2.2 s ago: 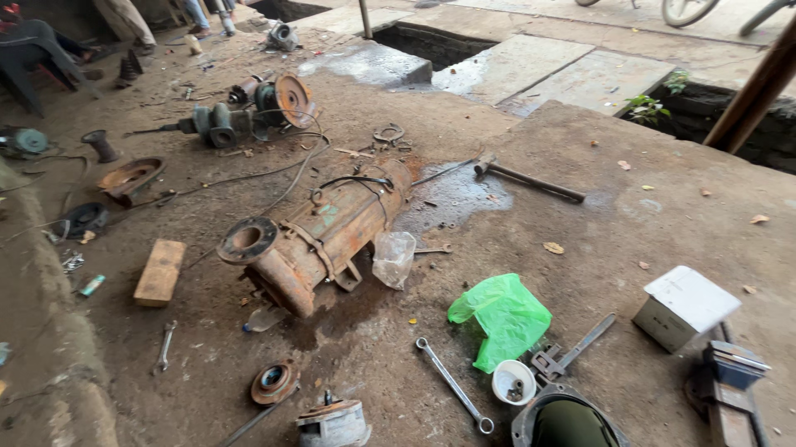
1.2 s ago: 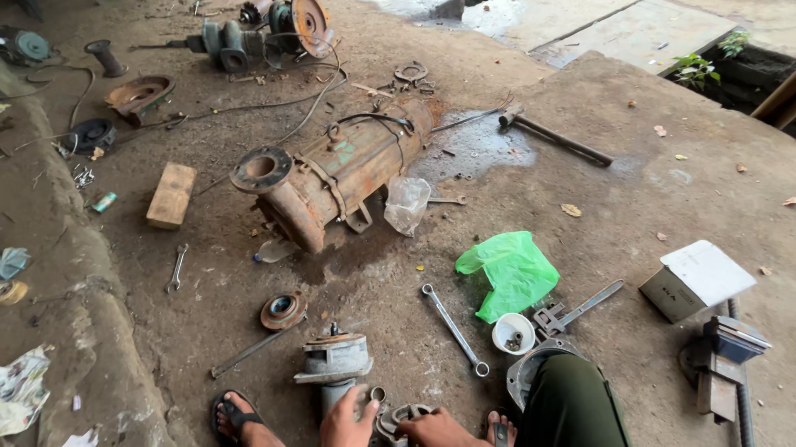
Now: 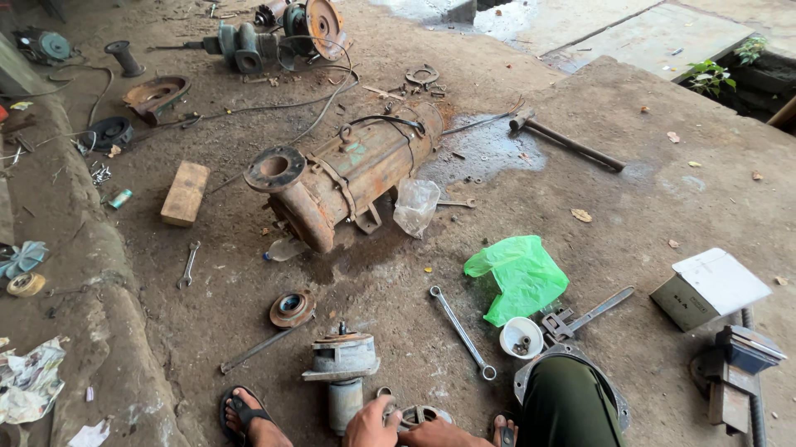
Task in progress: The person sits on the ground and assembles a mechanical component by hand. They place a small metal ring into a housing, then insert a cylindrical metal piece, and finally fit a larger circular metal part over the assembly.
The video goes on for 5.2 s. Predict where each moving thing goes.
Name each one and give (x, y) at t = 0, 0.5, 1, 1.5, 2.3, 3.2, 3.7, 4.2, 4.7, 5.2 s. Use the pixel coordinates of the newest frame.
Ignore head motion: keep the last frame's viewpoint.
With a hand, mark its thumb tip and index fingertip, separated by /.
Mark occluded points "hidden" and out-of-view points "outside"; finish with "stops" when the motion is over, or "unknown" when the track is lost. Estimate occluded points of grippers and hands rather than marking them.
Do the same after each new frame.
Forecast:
left hand: (398, 414)/(391, 398) (409, 396)/(408, 399) (397, 386)/(419, 411) (397, 385)/(420, 411) (406, 380)/(422, 403) (410, 385)/(424, 407) (407, 389)/(425, 410) (419, 387)/(433, 406) (414, 384)/(435, 403) (416, 384)/(424, 399)
right hand: (413, 445)/(405, 443) (407, 441)/(404, 440) (409, 443)/(398, 435) (408, 436)/(401, 428) (411, 431)/(406, 424) (413, 425)/(412, 409) (420, 432)/(418, 423) (421, 428)/(419, 416) (415, 437)/(414, 425) outside/(408, 437)

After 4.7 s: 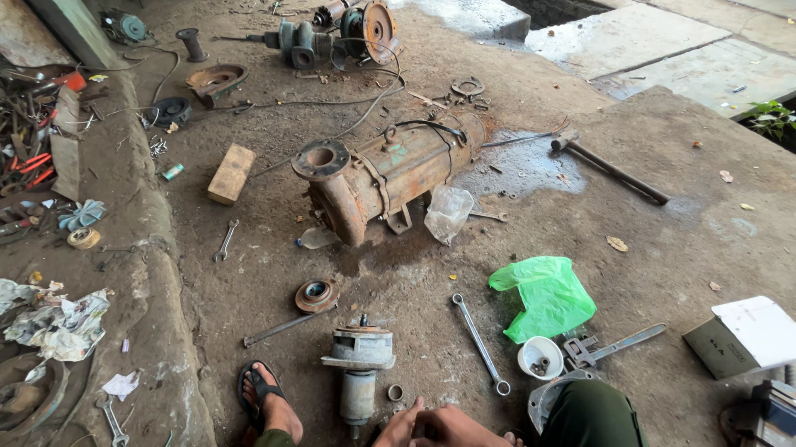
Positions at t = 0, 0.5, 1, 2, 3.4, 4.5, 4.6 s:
grey metal pump housing with rotor: hidden (440, 421) (397, 435) (405, 428) (425, 423) outside outside
left hand: (423, 390)/(442, 413) (425, 390)/(430, 407) (347, 379)/(360, 374) (359, 379)/(369, 377) (376, 368)/(378, 368) (391, 402)/(388, 396) (390, 408)/(387, 404)
right hand: (418, 443)/(418, 431) outside/(410, 443) outside outside outside/(385, 435) (413, 397)/(402, 410) (415, 392)/(401, 408)

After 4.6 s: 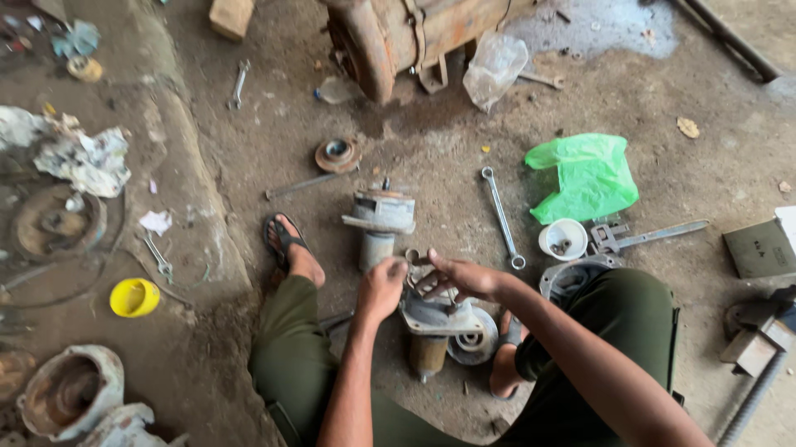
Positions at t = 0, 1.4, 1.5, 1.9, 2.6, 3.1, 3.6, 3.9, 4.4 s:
grey metal pump housing with rotor: (438, 312) (440, 308) (442, 308) (434, 304) (434, 304) (430, 303) (425, 305) stops
left hand: (405, 265)/(403, 261) (453, 314)/(454, 307) (456, 314)/(458, 310) (468, 316)/(476, 311) (465, 317)/(470, 316) (468, 319)/(472, 315) (472, 321)/(468, 308) (472, 324)/(469, 312) (464, 326)/(460, 313)
right hand: (432, 253)/(416, 266) (436, 246)/(426, 260) (436, 248)/(429, 261) (427, 263)/(433, 261) (433, 258)/(438, 260) (418, 281)/(425, 261) (424, 289)/(424, 277) (423, 298)/(426, 281) (416, 306)/(420, 287)

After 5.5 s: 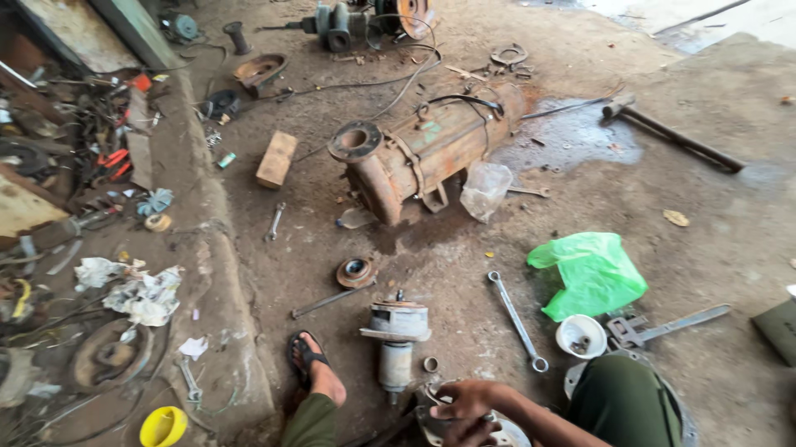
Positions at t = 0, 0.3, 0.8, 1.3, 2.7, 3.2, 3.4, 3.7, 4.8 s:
left hand: (496, 420)/(499, 416) (502, 423)/(504, 424) (501, 414)/(501, 412) (493, 407)/(491, 401) (499, 438)/(488, 429) outside (503, 446)/(500, 446) (502, 445)/(501, 443) (508, 440)/(486, 426)
right hand: (433, 414)/(437, 397) (438, 426)/(445, 402) (443, 433)/(446, 410) (443, 423)/(443, 408) (433, 405)/(436, 398) (437, 443)/(434, 430) (436, 421)/(437, 414) (435, 421)/(440, 410) (442, 416)/(442, 400)

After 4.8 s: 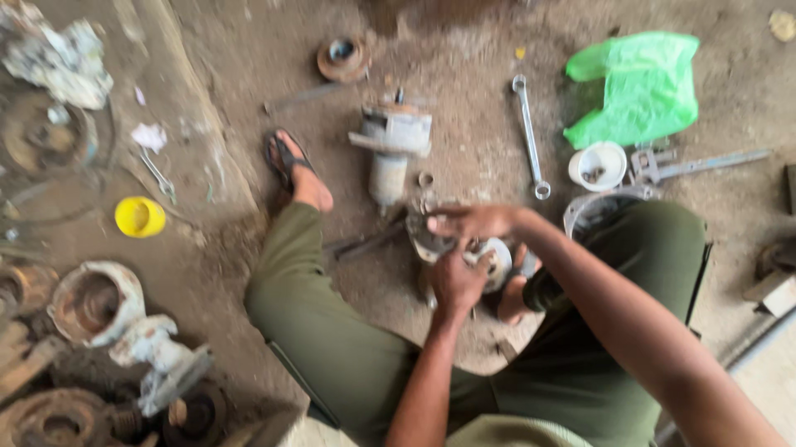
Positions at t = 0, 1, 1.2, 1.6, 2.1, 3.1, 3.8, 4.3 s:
grey metal pump housing with rotor: (437, 236) (433, 237) (434, 237) (436, 237) (440, 244) (447, 231) (448, 233) (456, 228)
slim metal wrench: hidden hidden hidden hidden hidden (482, 226) (477, 188) (487, 199)
left hand: (492, 252)/(472, 238) (474, 250)/(466, 253) (472, 255)/(469, 263) (470, 255)/(468, 264) (463, 272)/(460, 271) (474, 252)/(476, 249) (480, 253)/(483, 249) (493, 246)/(493, 243)
right hand: (434, 228)/(433, 213) (422, 235)/(415, 220) (421, 217)/(427, 211) (418, 227)/(420, 220) (418, 225)/(419, 210) (451, 184)/(454, 161) (501, 189)/(502, 185) (510, 209)/(481, 184)

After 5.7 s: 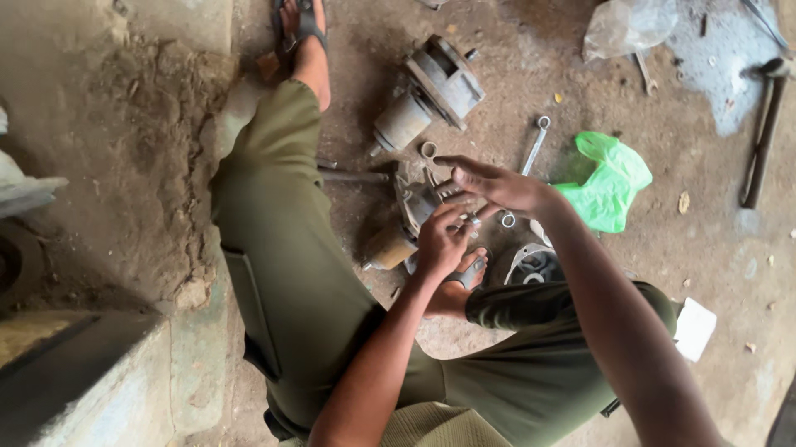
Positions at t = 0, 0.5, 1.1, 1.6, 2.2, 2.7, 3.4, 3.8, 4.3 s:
left hand: (475, 223)/(471, 207) (459, 226)/(459, 210) (489, 233)/(475, 222) (477, 237)/(463, 220) (464, 237)/(456, 219) (464, 237)/(457, 220) (454, 235)/(448, 226) stops
right hand: (461, 173)/(442, 157) (478, 157)/(447, 149) (492, 142)/(449, 154) (473, 159)/(431, 160) (474, 162)/(426, 164) (455, 188)/(423, 173) (455, 179)/(425, 168) (444, 181)/(428, 171) (443, 167)/(422, 170)

